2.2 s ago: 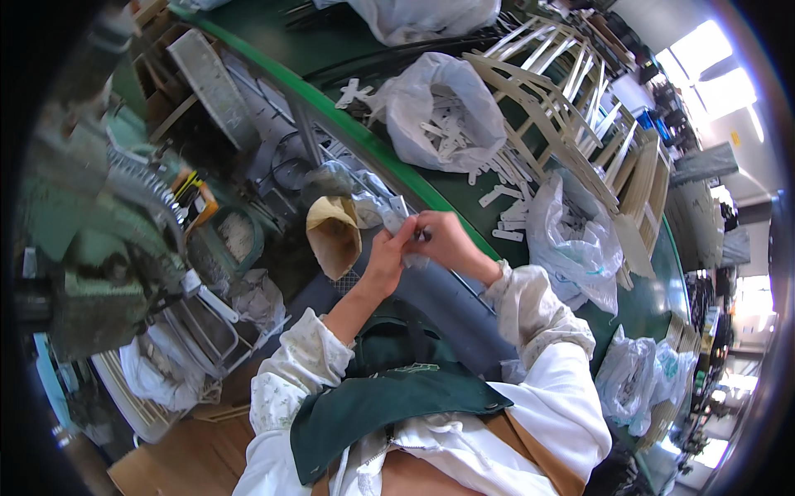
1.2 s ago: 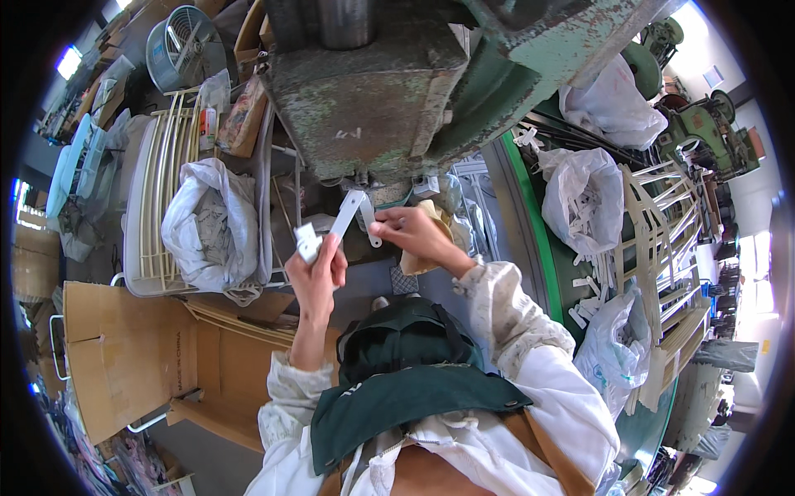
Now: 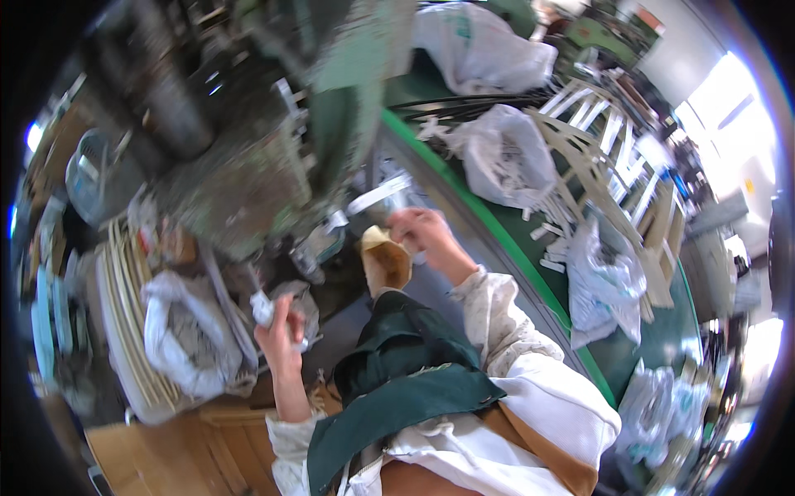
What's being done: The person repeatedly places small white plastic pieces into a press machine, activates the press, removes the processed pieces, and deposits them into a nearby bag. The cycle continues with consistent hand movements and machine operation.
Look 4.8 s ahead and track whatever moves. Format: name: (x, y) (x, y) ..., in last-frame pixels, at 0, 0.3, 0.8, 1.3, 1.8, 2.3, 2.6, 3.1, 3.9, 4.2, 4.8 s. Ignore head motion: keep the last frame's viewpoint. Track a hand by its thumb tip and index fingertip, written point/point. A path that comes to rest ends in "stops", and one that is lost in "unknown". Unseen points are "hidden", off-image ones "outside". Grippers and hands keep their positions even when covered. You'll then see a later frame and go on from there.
bunch of white plastic strips: (263, 309) (319, 296) (283, 292) (293, 301) (307, 324) (298, 309) (298, 303) (268, 295) (268, 291) (301, 339) (289, 368)
white plastic link piece: hidden hidden (302, 265) (308, 269) (313, 274) (312, 274) (308, 266) (315, 275) (319, 264) (395, 196) hidden
left hand: (283, 298)/(291, 300) (341, 287)/(347, 288) (302, 277)/(310, 279) (312, 287)/(318, 286) (304, 308)/(306, 299) (297, 290)/(306, 294) (315, 288)/(320, 298) (289, 274)/(292, 278) (290, 275)/(292, 279) (299, 311)/(306, 310) (281, 352)/(294, 347)
right hand: (399, 216)/(393, 222) (457, 176)/(436, 192) (325, 234)/(326, 227) (325, 239)/(321, 230) (324, 230)/(319, 218) (301, 248)/(307, 250) (315, 269)/(314, 266) (313, 284)/(322, 292) (323, 272)/(327, 282) (406, 214)/(402, 222) (340, 308)/(333, 305)

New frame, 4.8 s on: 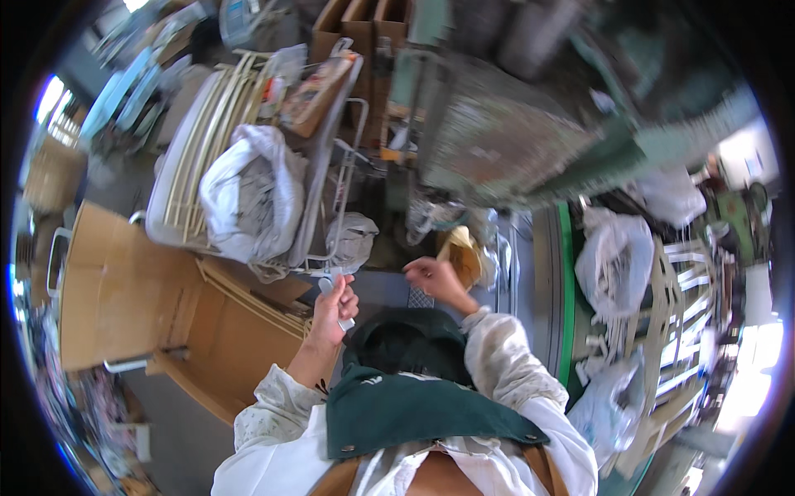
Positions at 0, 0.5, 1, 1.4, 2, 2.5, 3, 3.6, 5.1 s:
bunch of white plastic strips: (333, 295) (307, 384) (317, 398) (306, 382) (361, 262) (400, 225) (420, 210) (395, 246) (396, 217)
white plastic link piece: hidden hidden hidden hidden hidden (434, 242) (455, 232) (426, 235) (436, 231)
white plastic link piece: hidden hidden hidden hidden (396, 246) hidden hidden hidden (457, 237)
left hand: (338, 277)/(351, 281) (304, 370)/(310, 374) (316, 385)/(321, 389) (308, 369)/(312, 376) (382, 255)/(385, 262) (430, 223)/(431, 230) (451, 211)/(450, 220) (403, 233)/(414, 236) (417, 217)/(420, 231)
right hand: (412, 277)/(408, 270) (277, 210)/(276, 209) (276, 216)/(276, 214) (267, 187)/(267, 180) (396, 261)/(398, 250) (439, 206)/(439, 195) (466, 197)/(464, 192) (436, 214)/(428, 211) (438, 247)/(439, 259)

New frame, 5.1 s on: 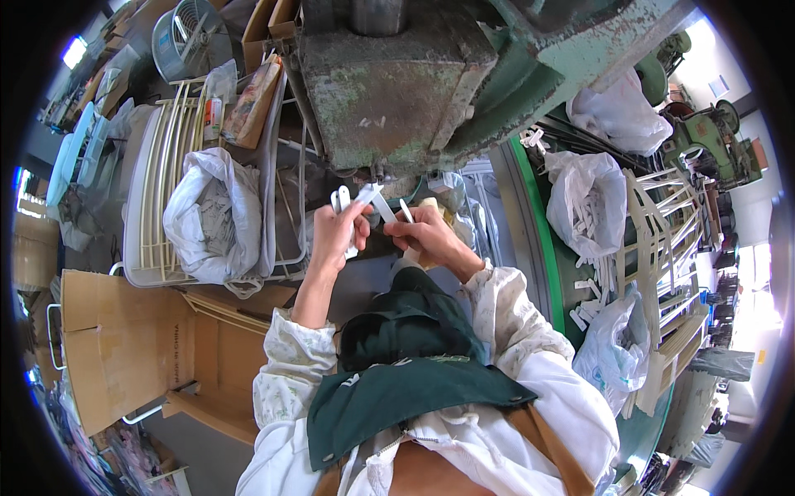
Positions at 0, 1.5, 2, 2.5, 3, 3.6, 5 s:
bunch of white plastic strips: (342, 206) (356, 224) (349, 213) (348, 235) (338, 230) (308, 247) (303, 234)
white plastic link piece: hidden (382, 198) (383, 212) (383, 213) (381, 214) (380, 215) (481, 179)
white plastic link piece: (406, 211) (404, 205) hidden hidden hidden (417, 196) (504, 203)
left hand: (361, 201)/(368, 214) (382, 210)/(388, 217) (375, 203)/(377, 212) (350, 219)/(365, 217) (343, 211)/(354, 209) (337, 230)/(345, 234) (324, 215)/(336, 214)
right hand: (389, 226)/(394, 237) (396, 207)/(398, 216) (389, 179)/(391, 176) (402, 181)/(403, 176) (374, 189)/(377, 191) (392, 209)/(396, 199) (486, 203)/(480, 206)

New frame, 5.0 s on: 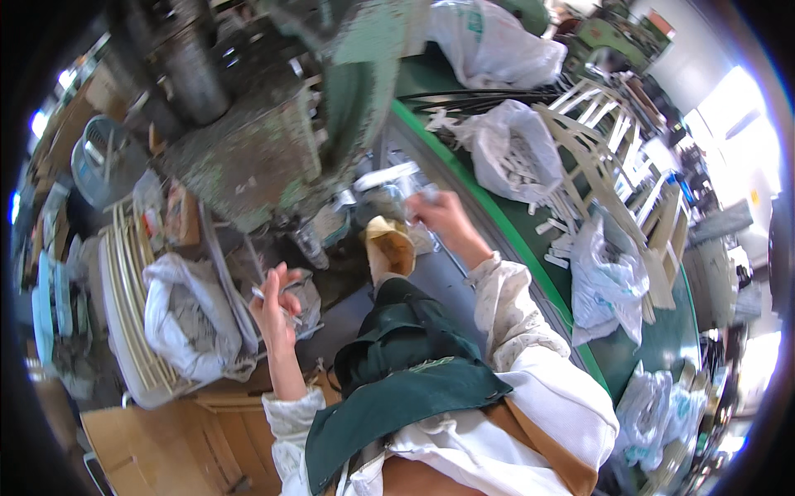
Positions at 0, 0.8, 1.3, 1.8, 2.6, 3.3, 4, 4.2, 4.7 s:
bunch of white plastic strips: (263, 296) (293, 273) (310, 292) (288, 292) (295, 246) (288, 246) (303, 246) (302, 249) (440, 166)
white plastic link piece: (429, 193) (316, 248) (321, 254) (320, 253) (320, 250) (320, 246) (323, 248) (321, 247) (452, 182)
left hand: (273, 272)/(284, 268) (311, 249)/(316, 253) (283, 265)/(316, 269) (291, 285)/(287, 275) (290, 252)/(300, 251) (281, 252)/(287, 251) (299, 257)/(305, 258) (297, 256)/(303, 258) (281, 273)/(297, 264)
right hand: (412, 200)/(409, 205) (326, 211)/(326, 205) (334, 217)/(333, 212) (313, 229)/(315, 227) (325, 259)/(334, 265) (332, 256)/(336, 270) (330, 257)/(335, 271) (330, 259)/(334, 272) (448, 190)/(438, 193)

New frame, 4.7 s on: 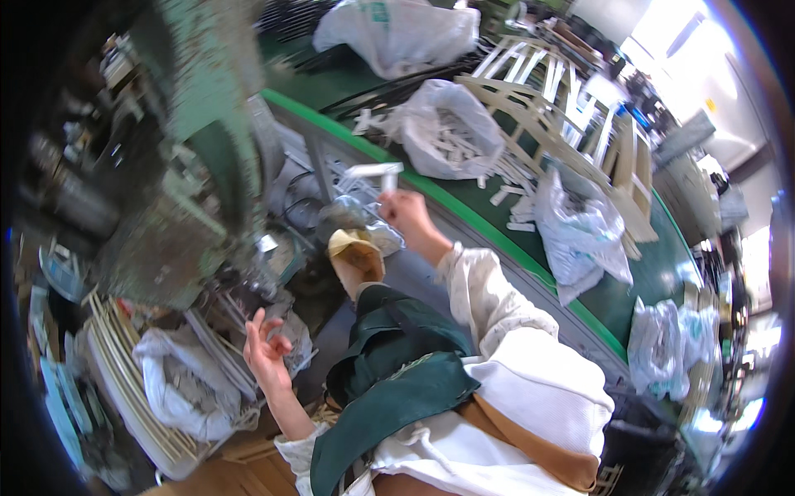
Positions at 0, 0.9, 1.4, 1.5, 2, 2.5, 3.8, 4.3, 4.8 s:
bunch of short white plastic strips: hidden hidden hidden hidden (528, 181) (381, 229) (359, 275) (355, 284) (322, 322)
left hand: (247, 325)/(261, 310) (337, 285)/(346, 280) (343, 293)/(350, 288) (342, 294)/(349, 289) (367, 271)/(374, 267) (396, 263)/(405, 274) (207, 369)/(208, 370) (217, 374)/(220, 374) (208, 392)/(210, 388)
right hand: (387, 192)/(377, 198) (483, 186)/(499, 169) (483, 188)/(495, 173) (484, 192)/(497, 177) (518, 179)/(514, 179) (376, 237)/(361, 239) (362, 286)/(376, 285) (359, 298)/(365, 298) (337, 328)/(308, 321)

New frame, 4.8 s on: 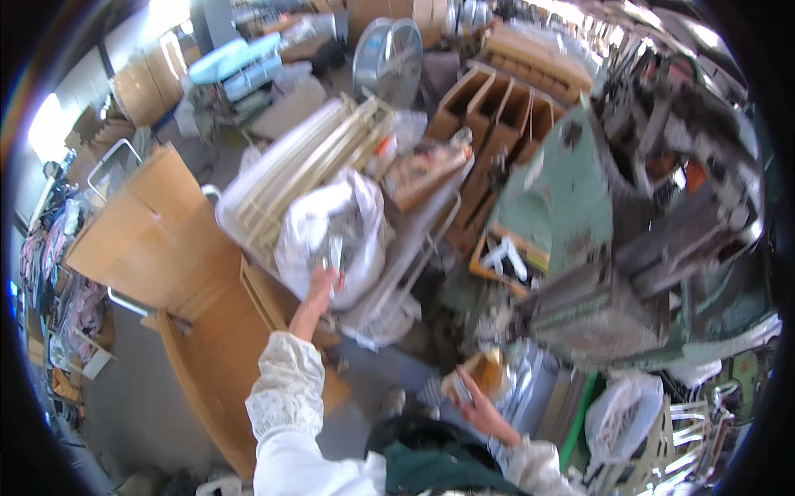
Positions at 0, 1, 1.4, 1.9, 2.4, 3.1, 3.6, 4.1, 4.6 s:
bunch of short white plastic strips: (461, 388) (394, 382) (389, 397) (399, 407) (423, 419) (491, 394) (513, 362) hidden hidden
bunch of long white plastic strips: (334, 254) (389, 407) (390, 423) (411, 428) (416, 427) (455, 397) (445, 368) (469, 336) (448, 362)
white plastic link piece: hidden hidden hidden hidden hidden (472, 395) (464, 379) (491, 351) (485, 350)
left hand: (334, 267)/(338, 269) (383, 405)/(390, 391) (373, 411)/(374, 391) (381, 410)/(397, 395) (394, 408)/(410, 406) (474, 399)/(473, 401) (466, 371)/(469, 369) (496, 343)/(497, 344) (459, 355)/(468, 353)
right hand: (460, 403)/(457, 374) (388, 382)/(390, 391) (387, 408)/(387, 415) (403, 422)/(403, 428) (419, 429)/(410, 434) (480, 400)/(480, 384) (502, 371)/(503, 370) (503, 326)/(503, 321) (502, 338)/(493, 334)

